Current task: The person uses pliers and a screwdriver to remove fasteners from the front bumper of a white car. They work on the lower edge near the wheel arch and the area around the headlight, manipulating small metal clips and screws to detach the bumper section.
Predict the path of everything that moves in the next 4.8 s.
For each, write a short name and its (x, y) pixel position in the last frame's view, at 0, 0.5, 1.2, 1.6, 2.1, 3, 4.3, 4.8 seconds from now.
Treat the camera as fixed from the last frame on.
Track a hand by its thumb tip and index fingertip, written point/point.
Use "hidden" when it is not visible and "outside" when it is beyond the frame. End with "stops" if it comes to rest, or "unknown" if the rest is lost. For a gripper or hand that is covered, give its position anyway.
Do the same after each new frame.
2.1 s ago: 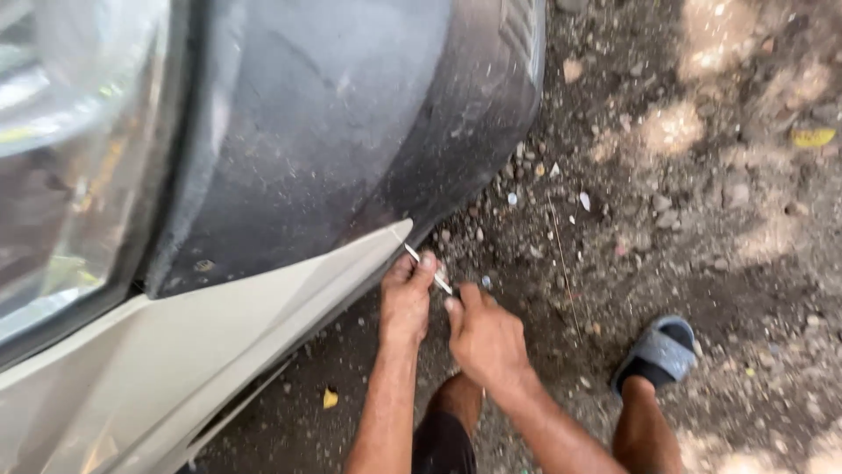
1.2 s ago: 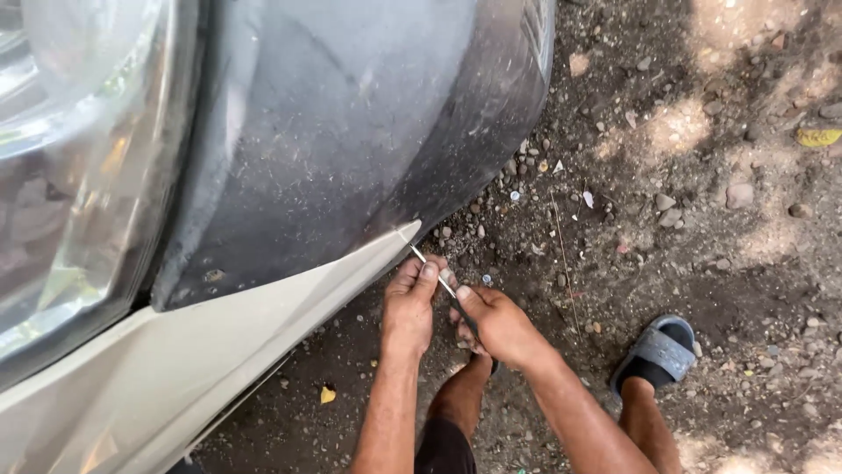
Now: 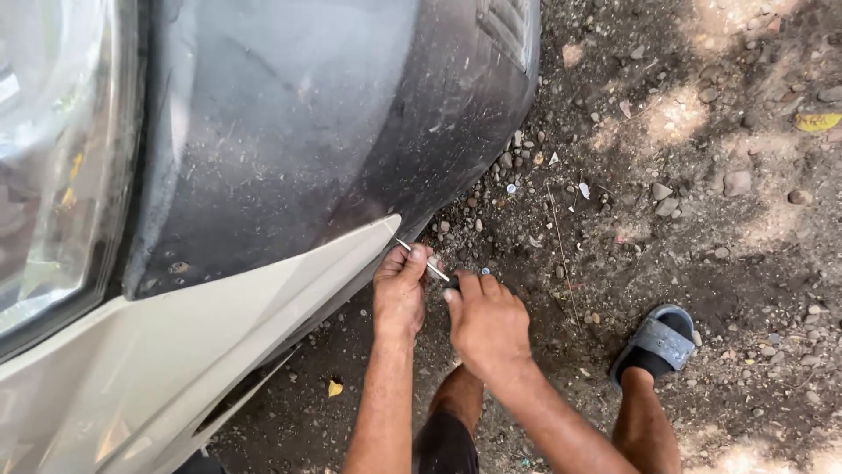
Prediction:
screwdriver with black and orange handle: (451, 282) (450, 289) (451, 285) (454, 283) (452, 284) (457, 277) (549, 330) (510, 360)
left hand: (417, 247)/(424, 251) (424, 247)/(428, 254) (426, 246)/(429, 254) (424, 244)/(427, 250) (430, 247)/(435, 244) (432, 244)/(439, 244) (394, 225)/(410, 232) (402, 247)/(416, 247)
right hand: (447, 291)/(461, 277) (459, 272)/(453, 303) (455, 280)/(454, 295) (449, 297)/(461, 290) (458, 272)/(453, 296) (462, 261)/(459, 288) (548, 339)/(552, 353) (497, 368)/(513, 365)

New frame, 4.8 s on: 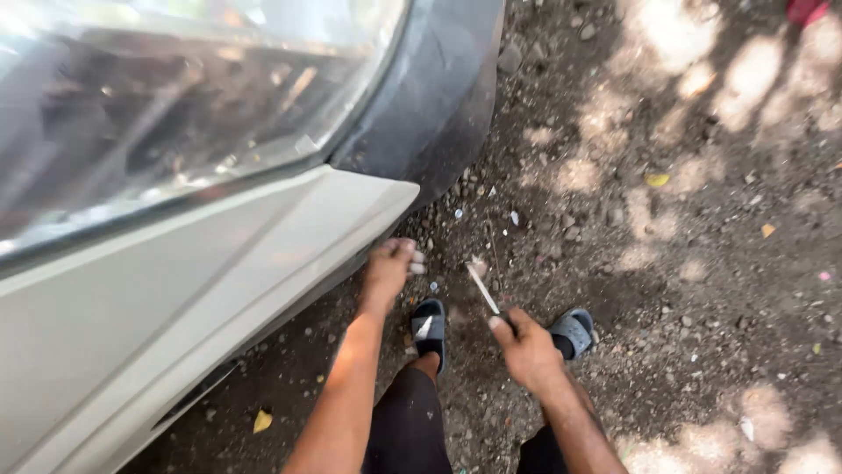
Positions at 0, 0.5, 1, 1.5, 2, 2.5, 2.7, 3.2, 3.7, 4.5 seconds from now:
screwdriver with black and orange handle: (500, 316) (452, 216) (447, 209) (447, 203) (440, 213) (434, 210) (438, 210) (443, 207) (443, 208) (446, 224)
left hand: (409, 243)/(417, 245) (412, 183)/(417, 171) (404, 181)/(408, 171) (400, 180)/(402, 171) (400, 178)/(404, 168) (401, 181)/(403, 177) (404, 182)/(408, 182) (406, 174)/(413, 178) (408, 180)/(413, 179) (413, 192)/(419, 192)
right hand: (493, 320)/(500, 323) (446, 224)/(460, 218) (437, 214)/(452, 205) (437, 207)/(447, 202) (441, 207)/(444, 223) (435, 206)/(439, 199) (436, 206)/(439, 197) (445, 195)/(432, 213) (442, 195)/(433, 197) (443, 219)/(443, 212)

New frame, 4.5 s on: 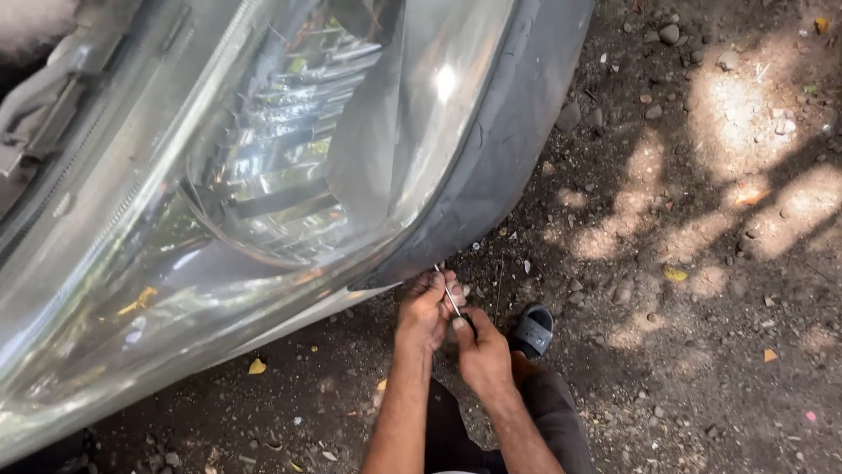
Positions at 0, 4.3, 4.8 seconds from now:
left hand: (440, 271)/(445, 272) (509, 317)/(507, 321) (597, 135)/(586, 132)

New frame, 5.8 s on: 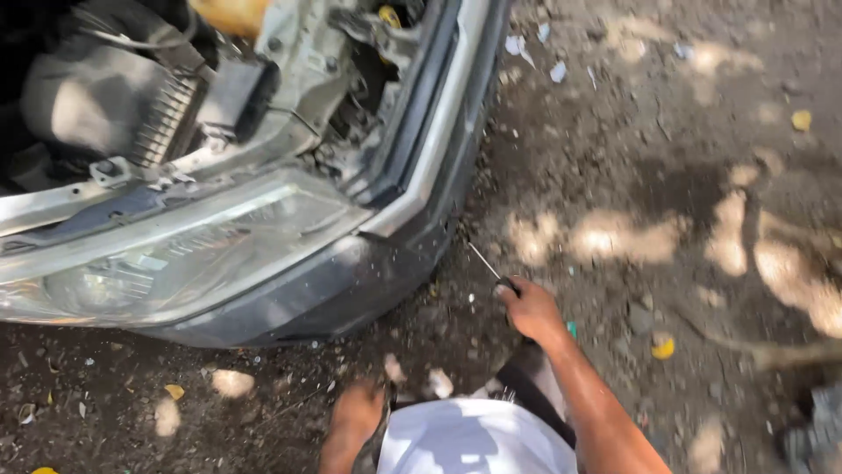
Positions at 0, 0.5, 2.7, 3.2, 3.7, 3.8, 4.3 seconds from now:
screwdriver with black and orange handle: (501, 279) (466, 213) hidden hidden (680, 72) (641, 47) outside
left hand: (377, 393)/(372, 384) (416, 419)/(413, 426) (459, 170)/(439, 170) (520, 124)/(503, 128) (550, 61)/(534, 71) (546, 57)/(531, 67) (543, 83)/(532, 101)
right hand: (500, 289)/(508, 280) (471, 220)/(473, 217) unknown

